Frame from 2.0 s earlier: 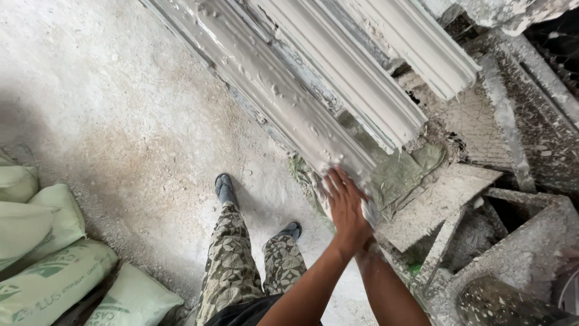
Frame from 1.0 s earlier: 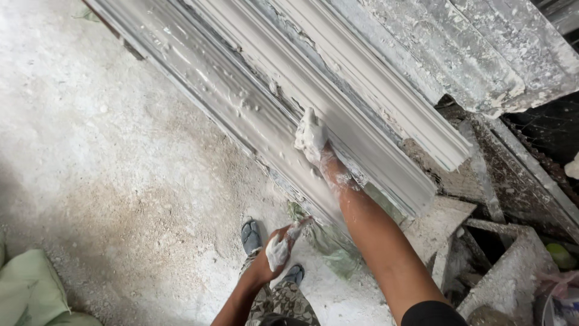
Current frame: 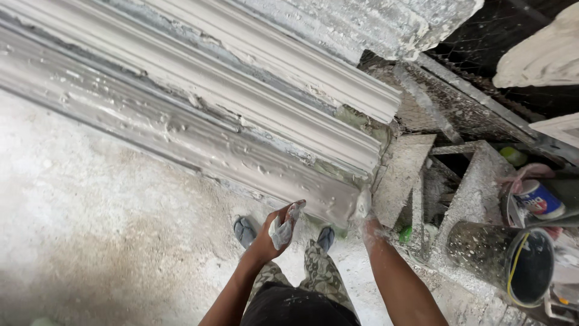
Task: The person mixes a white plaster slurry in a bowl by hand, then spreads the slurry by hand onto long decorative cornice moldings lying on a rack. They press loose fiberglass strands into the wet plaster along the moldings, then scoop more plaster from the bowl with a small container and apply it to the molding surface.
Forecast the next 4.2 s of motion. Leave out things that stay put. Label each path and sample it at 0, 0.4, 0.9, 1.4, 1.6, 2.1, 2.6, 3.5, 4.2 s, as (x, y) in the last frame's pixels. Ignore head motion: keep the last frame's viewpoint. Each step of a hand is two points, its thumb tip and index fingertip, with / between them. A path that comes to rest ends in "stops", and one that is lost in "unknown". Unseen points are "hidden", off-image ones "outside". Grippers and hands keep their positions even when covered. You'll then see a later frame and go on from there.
long plaster-coated cornice mold: (176, 131) (176, 131) (158, 111) (141, 101) (146, 104) (163, 118) (173, 122) (212, 151) (212, 151)
left hand: (292, 224)/(293, 204) (320, 217)/(320, 220) (325, 203)/(314, 204) (325, 204)/(314, 202) (326, 202)/(317, 201) (328, 201)/(317, 201) (329, 208)/(321, 204) (346, 235)/(346, 231) outside
right hand: (366, 199)/(357, 199) (348, 172)/(342, 170) (331, 170)/(331, 168) (327, 174)/(326, 172) (332, 172)/(330, 171) (337, 176)/(336, 171) (337, 177)/(334, 181) (392, 230)/(388, 229) outside

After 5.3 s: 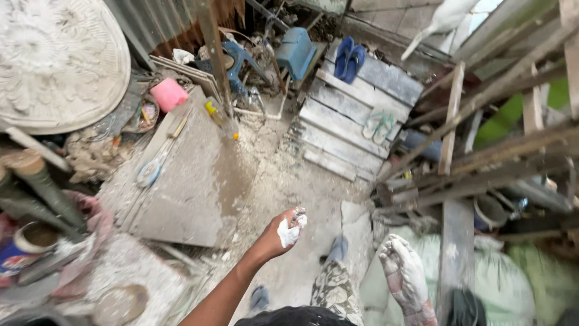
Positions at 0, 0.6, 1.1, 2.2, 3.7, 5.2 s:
left hand: (300, 225)/(301, 213) (302, 142)/(295, 137) (286, 55)/(276, 55) (275, 148)/(270, 153) (235, 140)/(233, 139) (231, 141)/(232, 142)
right hand: (399, 244)/(395, 237) (367, 84)/(361, 87) (307, 18)/(305, 23) (271, 123)/(273, 119) (242, 147)/(244, 149) (240, 139)/(240, 142)

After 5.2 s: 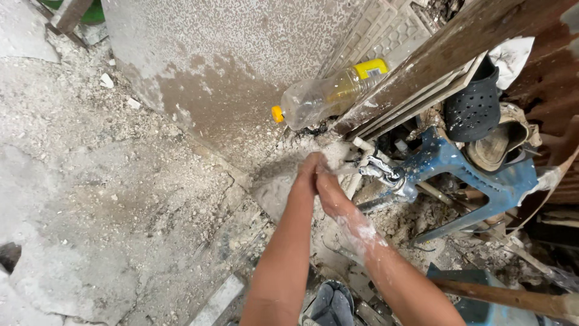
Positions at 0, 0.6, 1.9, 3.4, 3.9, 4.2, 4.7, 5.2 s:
left hand: (319, 145)/(320, 149) (314, 176)/(314, 169) (315, 157)/(310, 160) (331, 170)/(324, 174) (322, 155)/(313, 146) (334, 171)/(331, 165) (399, 172)/(382, 160) (345, 176)/(332, 171)
right hand: (321, 164)/(317, 166) (284, 154)/(291, 162) (282, 216)/(308, 189) (299, 147)/(296, 158) (284, 222)/(312, 199) (323, 163)/(320, 165) (326, 162)/(323, 167) (322, 187)/(302, 188)

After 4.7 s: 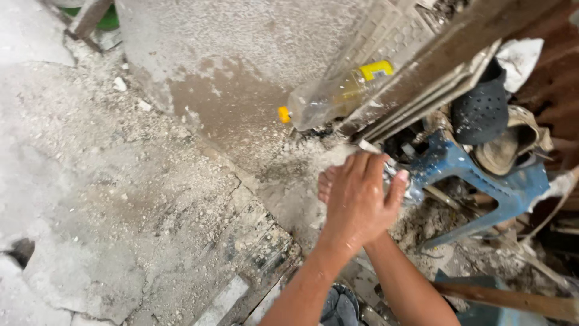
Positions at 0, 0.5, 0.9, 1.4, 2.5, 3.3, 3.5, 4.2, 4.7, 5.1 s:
left hand: (404, 172)/(386, 160) (350, 176)/(337, 171) outside/(88, 263) unknown
right hand: (331, 164)/(328, 169) (327, 188)/(307, 189) outside unknown

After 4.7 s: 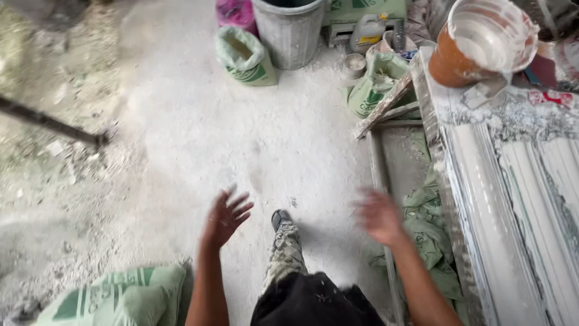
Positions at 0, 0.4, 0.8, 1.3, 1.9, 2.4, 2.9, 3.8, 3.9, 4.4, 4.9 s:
bunch of white fiberglass strands: hidden (287, 13) (287, 13) (287, 13) (288, 56) (290, 4) outside outside (293, 2) (289, 63) (293, 78)
left hand: (230, 192)/(238, 185) (267, 163)/(262, 164) (295, 28)/(292, 35) (289, 22)/(284, 29) (289, 60)/(276, 66) (288, 18)/(285, 10) (280, 0)/outside outside (293, 11)/outside (293, 61)/(281, 51) (301, 87)/(303, 77)
right hand: (383, 199)/(366, 197) (377, 161)/(371, 165) (334, 53)/(330, 56) (327, 15)/(325, 18) (324, 40)/(321, 38) (324, 34)/(319, 31) (321, 28)/(317, 24) (322, 27)/(318, 26) (322, 30)/(317, 28) (329, 72)/(325, 72) (331, 71)/(328, 70)

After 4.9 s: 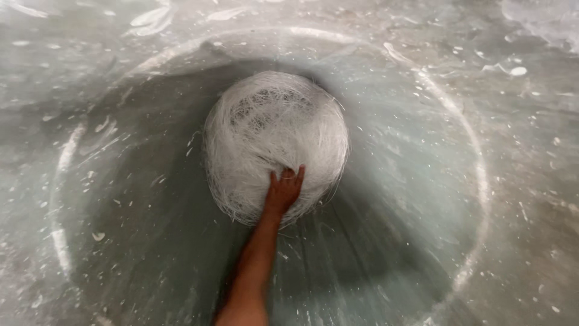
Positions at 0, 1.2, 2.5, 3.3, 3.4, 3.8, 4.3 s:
bunch of white fiberglass strands: (280, 154) hidden hidden hidden hidden outside outside

